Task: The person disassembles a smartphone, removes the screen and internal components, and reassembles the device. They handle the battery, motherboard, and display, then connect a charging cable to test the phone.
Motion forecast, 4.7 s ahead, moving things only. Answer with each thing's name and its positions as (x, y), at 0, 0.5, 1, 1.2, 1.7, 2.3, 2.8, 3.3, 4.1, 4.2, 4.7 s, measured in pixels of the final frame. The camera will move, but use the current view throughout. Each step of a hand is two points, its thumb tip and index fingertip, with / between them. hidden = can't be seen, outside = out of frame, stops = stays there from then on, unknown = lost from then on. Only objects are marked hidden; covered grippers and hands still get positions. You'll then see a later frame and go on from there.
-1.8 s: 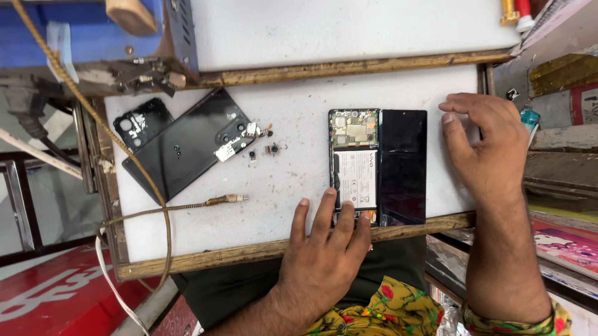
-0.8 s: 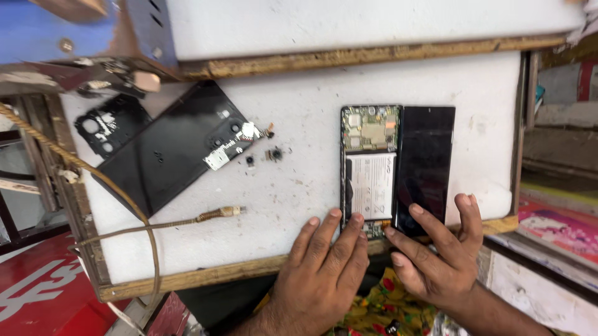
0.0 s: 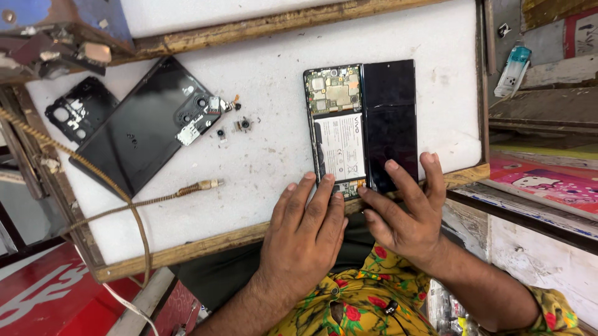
right hand: (364, 207)/(363, 188) (368, 196)/(368, 188) (364, 156)/(366, 122) (357, 142)/(354, 111) (355, 150)/(357, 115) (353, 159)/(355, 118) (356, 150)/(357, 110) (354, 143)/(357, 106) (352, 142)/(347, 109) (351, 140)/(346, 108) (368, 141)/(341, 106)

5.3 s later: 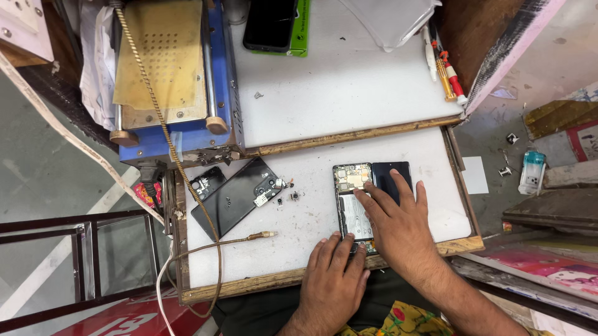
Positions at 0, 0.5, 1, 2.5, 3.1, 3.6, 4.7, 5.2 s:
black smartphone stacked with green box: (274, 25) (274, 25) hidden (259, 44) (290, 39) (296, 54) (272, 110) (272, 110)
right hand: (371, 215)/(360, 190) (369, 221)/(360, 199) (456, 249)/(462, 224) (268, 85)/(246, 42) (287, 69)/(281, 37) (288, 114)/(281, 87) (385, 255)/(381, 236) (375, 263)/(373, 244)

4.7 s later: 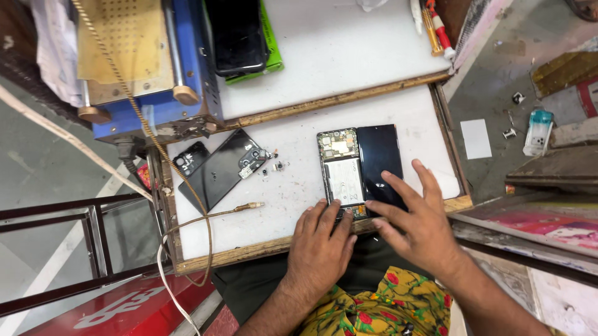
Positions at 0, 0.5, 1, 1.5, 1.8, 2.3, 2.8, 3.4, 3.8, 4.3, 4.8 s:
right hand: (374, 223)/(370, 204) (365, 232)/(363, 213) (366, 232)/(364, 214) (372, 229)/(367, 216) (373, 226)/(369, 215) (375, 200)/(371, 181) (360, 166)/(360, 156) (358, 163)/(362, 156) (371, 172)/(365, 158) (370, 173)/(361, 160) (361, 171)/(363, 161)

